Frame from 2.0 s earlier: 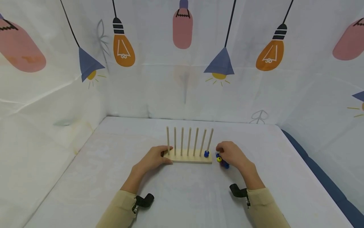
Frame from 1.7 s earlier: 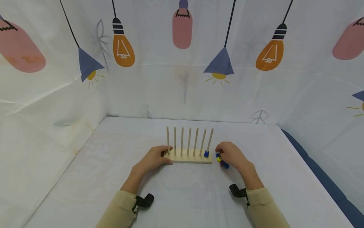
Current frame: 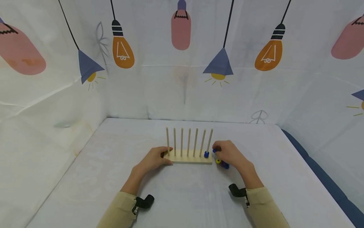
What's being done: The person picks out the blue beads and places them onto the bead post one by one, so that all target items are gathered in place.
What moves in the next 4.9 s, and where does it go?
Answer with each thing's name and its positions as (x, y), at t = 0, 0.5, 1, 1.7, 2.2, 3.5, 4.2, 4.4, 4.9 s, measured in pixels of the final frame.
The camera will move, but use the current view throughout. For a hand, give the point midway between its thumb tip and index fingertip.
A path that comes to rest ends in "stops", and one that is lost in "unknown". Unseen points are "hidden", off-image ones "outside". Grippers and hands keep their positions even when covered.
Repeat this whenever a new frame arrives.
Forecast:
blue bead: (214, 151) (214, 147) (214, 144) (214, 138) (214, 134) (215, 128) (212, 128) stops
right hand: (215, 153) (215, 149) (214, 146) (215, 139) (214, 136) (216, 129) (213, 129) stops

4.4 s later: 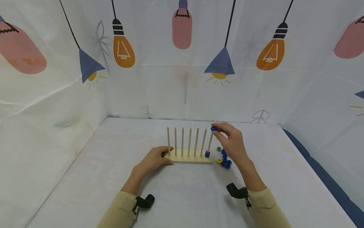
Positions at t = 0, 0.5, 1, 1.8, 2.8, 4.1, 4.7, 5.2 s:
blue bead: (213, 129) (212, 130) (212, 132) (211, 136) (210, 142) (208, 150) stops
right hand: (214, 129) (213, 131) (213, 132) (212, 138) (210, 144) (209, 152) (209, 154) (213, 152)

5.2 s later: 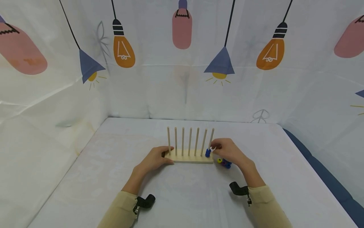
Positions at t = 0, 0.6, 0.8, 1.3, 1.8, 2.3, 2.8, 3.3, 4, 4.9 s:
blue bead: (223, 152) (223, 152) (223, 152) (223, 152) (222, 151) (222, 151) (222, 148) (220, 146) (217, 143) (217, 135)
right hand: (213, 151) (221, 149) (224, 149) (225, 152) (224, 152) (223, 153) (222, 151) (221, 148) (218, 144) (217, 137)

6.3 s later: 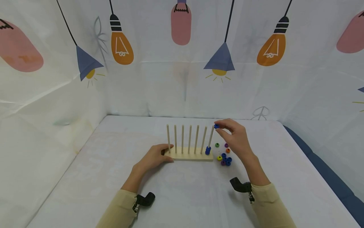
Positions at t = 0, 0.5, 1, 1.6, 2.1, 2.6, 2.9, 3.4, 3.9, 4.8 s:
blue bead: (216, 126) (216, 124) (213, 125) (212, 127) (212, 130) (211, 134) (210, 136) (210, 140) (209, 143) (208, 146)
right hand: (217, 127) (217, 125) (214, 126) (213, 128) (212, 131) (212, 135) (211, 137) (210, 141) (210, 145) (210, 148)

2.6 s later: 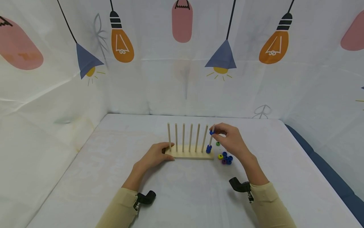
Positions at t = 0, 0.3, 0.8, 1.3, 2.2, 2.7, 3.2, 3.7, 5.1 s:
blue bead: (212, 132) (211, 135) (211, 138) (210, 142) stops
right hand: (213, 134) (212, 136) (211, 140) (211, 144) (211, 147) (215, 146) (220, 147) (223, 151) (223, 153)

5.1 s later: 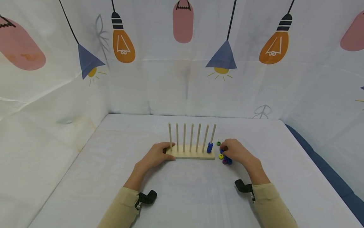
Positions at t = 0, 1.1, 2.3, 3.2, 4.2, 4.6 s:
blue bead: (222, 151) (221, 150) (219, 143) (218, 139) (217, 134) (218, 130)
right hand: (224, 153) (221, 153) (219, 145) (219, 142) (218, 136) (219, 132)

